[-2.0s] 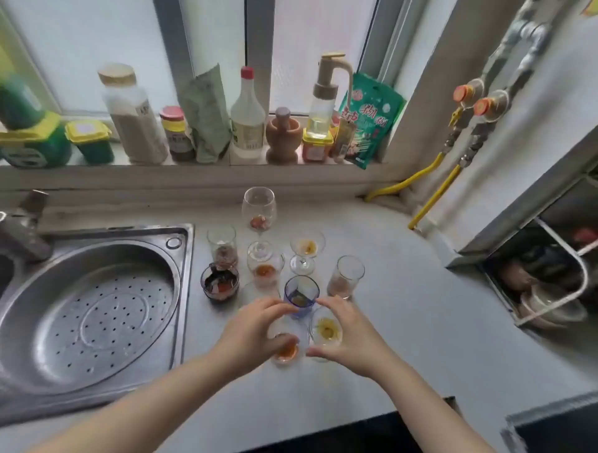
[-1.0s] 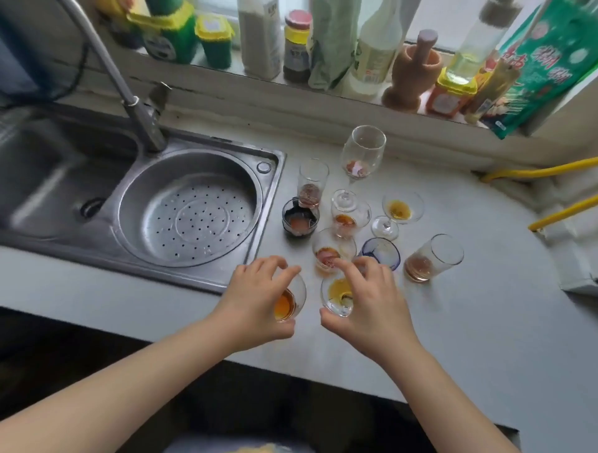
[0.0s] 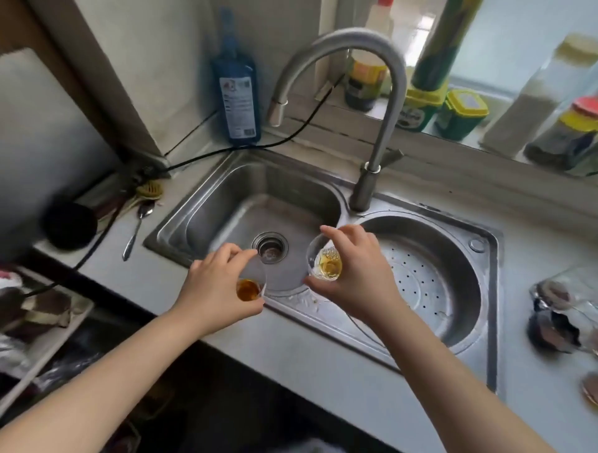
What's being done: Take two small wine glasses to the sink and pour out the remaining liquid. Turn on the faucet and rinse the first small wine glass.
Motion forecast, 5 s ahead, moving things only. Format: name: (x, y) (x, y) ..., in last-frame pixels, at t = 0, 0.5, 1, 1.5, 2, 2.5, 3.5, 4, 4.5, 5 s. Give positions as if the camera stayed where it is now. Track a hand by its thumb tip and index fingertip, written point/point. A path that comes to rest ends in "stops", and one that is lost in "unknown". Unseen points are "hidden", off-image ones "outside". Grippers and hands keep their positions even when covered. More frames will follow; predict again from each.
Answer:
small clear glass with amber liquid: (249, 283) (244, 224) (260, 209) (263, 211) (254, 203) stops
clear stemmed coupe glass: (327, 262) (299, 206) (280, 189) (285, 190) (283, 182) (303, 180) (303, 167) (302, 168) (285, 170) (262, 172)
left hand: (263, 299)/(258, 248) (255, 233)/(250, 201) (261, 219)/(268, 197) (262, 220)/(273, 201) (275, 219)/(283, 181) (318, 211)/(302, 164) (323, 195)/(298, 154) (318, 195)/(294, 158) (304, 196)/(277, 159) (276, 200)/(262, 160)
right hand: (304, 278)/(322, 225) (282, 220)/(300, 185) (264, 195)/(290, 177) (267, 197)/(294, 179) (264, 188)/(292, 169) (343, 170)/(348, 155) (395, 156)/(392, 155) (394, 151)/(391, 153) (408, 147)/(408, 150) (266, 200)/(255, 166)

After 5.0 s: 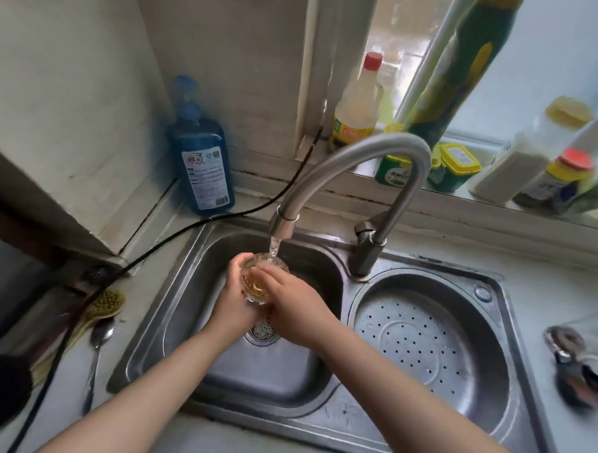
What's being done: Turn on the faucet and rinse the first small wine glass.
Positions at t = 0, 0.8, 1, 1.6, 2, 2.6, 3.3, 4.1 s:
clear stemmed coupe glass: (263, 277) (256, 279) (258, 283) (257, 285) (263, 295) (263, 291) (262, 291) (265, 296)
left hand: (283, 307)/(257, 256) (270, 311)/(250, 258) (271, 314)/(256, 263) (265, 316)/(259, 266) (266, 327)/(264, 275) stops
right hand: (271, 308)/(250, 267) (265, 316)/(240, 287) (289, 308)/(267, 297) (272, 313)/(262, 298) (261, 324)/(250, 301) (283, 317)/(266, 304) (276, 311)/(257, 297) (267, 312)/(265, 290)

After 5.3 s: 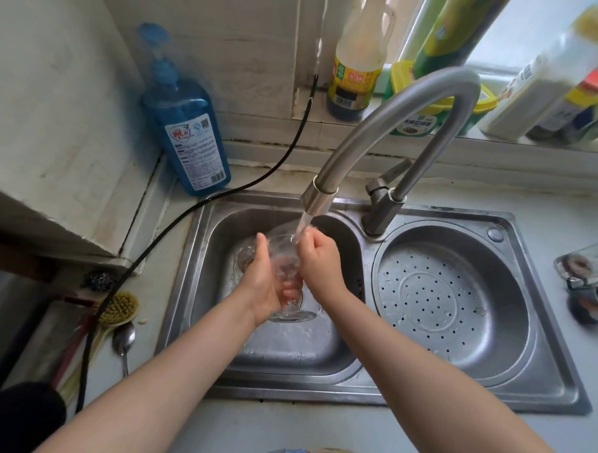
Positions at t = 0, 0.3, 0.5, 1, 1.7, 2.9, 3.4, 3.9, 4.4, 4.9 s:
clear stemmed coupe glass: (287, 269) (287, 270) (287, 271) (289, 270) (294, 274) (289, 264) (289, 267) (282, 281) (285, 271) (281, 274)
left hand: (265, 232)/(312, 260) (275, 235)/(308, 263) (272, 233)/(310, 265) (279, 238)/(309, 264) (285, 248)/(277, 256) (272, 262)/(272, 269) (274, 264)/(271, 271) (264, 266)/(267, 262) (266, 256)/(264, 262) (283, 247)/(284, 248)
right hand: (300, 226)/(302, 253) (291, 226)/(303, 258) (299, 227)/(305, 257) (298, 259)/(287, 243) (305, 256)/(293, 245) (293, 255)/(295, 245) (295, 269)/(292, 262) (280, 260)/(275, 256) (295, 255)/(290, 259) (304, 252)/(292, 271)

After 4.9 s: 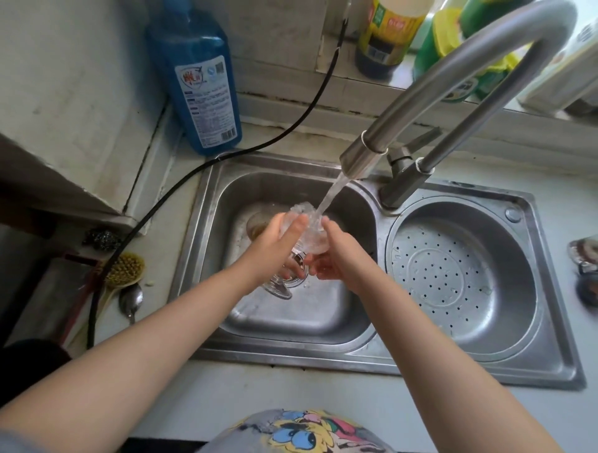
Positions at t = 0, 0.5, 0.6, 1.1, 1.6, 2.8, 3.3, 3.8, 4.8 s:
clear stemmed coupe glass: (299, 243) (300, 242) (299, 238) (307, 237) (308, 238) (301, 252) (305, 241) (317, 238) (301, 245)
left hand: (307, 213)/(303, 216) (276, 206)/(321, 234) (279, 200)/(323, 234) (287, 203)/(332, 232) (296, 213)/(323, 241) (293, 223)/(316, 235) (311, 221)/(334, 229) (308, 188)/(308, 216) (308, 211)/(327, 218)
right hand: (324, 221)/(309, 241) (318, 195)/(322, 227) (317, 196)/(314, 226) (318, 194)/(318, 223) (327, 198)/(328, 220) (304, 197)/(301, 218) (310, 205)/(304, 216) (323, 184)/(315, 220) (308, 210)/(301, 210)

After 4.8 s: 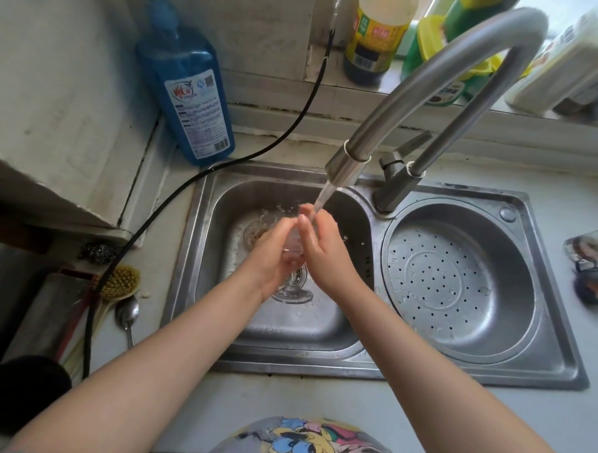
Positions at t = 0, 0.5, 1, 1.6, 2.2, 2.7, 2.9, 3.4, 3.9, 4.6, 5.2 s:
clear stemmed coupe glass: (294, 252) (299, 249) (297, 250) (299, 263) (305, 248) (302, 246) (304, 250) (303, 249) (302, 256) (303, 243) (291, 232)
left hand: (299, 218)/(319, 225) (287, 243)/(296, 236) (287, 256)/(292, 234) (282, 243)/(289, 251) (299, 238)/(301, 235) (288, 237)/(290, 233) (284, 240)/(296, 232) (287, 239)/(289, 238) (312, 234)/(297, 233) (291, 244)/(292, 260) (271, 239)/(283, 240)
right hand: (299, 218)/(293, 217) (312, 236)/(307, 233) (302, 267)/(293, 251) (298, 245)/(296, 247) (310, 240)/(306, 246) (305, 247)/(298, 246) (298, 232)/(299, 229) (307, 265)/(297, 258) (326, 249)/(313, 239) (321, 253)/(308, 230) (311, 241)/(303, 222)

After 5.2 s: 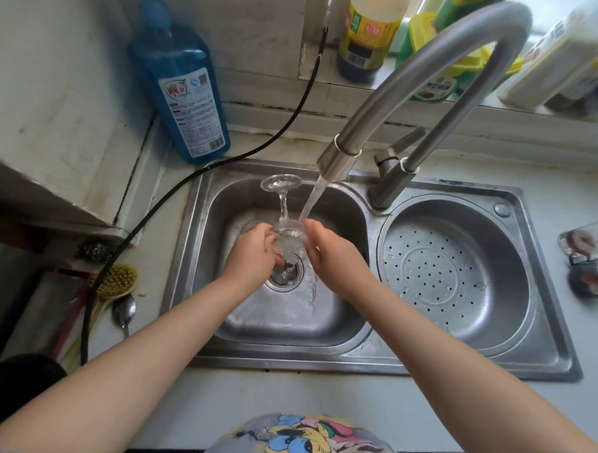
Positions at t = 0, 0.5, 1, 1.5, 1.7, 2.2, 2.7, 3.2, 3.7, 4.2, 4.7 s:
clear stemmed coupe glass: (287, 229) (293, 232) (286, 252) (280, 221) (271, 213) (287, 213) (296, 211) (294, 206) (277, 195) (263, 194) (272, 189)
left hand: (267, 236)/(279, 237) (268, 239)/(275, 235) (258, 249)/(272, 249) (255, 210)/(273, 216) (294, 222)/(300, 222) (301, 221)/(318, 232) (303, 225)/(310, 228) (297, 220)/(317, 227) (287, 207)/(301, 208) (275, 209)/(286, 209) (285, 207)/(288, 206)
right hand: (307, 237)/(298, 218) (295, 267)/(285, 221) (288, 229)/(289, 212) (303, 241)/(294, 238) (280, 229)/(271, 240) (289, 243)/(277, 250) (295, 240)/(284, 242) (292, 232)/(281, 244) (290, 227)/(281, 221) (280, 223)/(272, 220) (284, 223)/(302, 210)

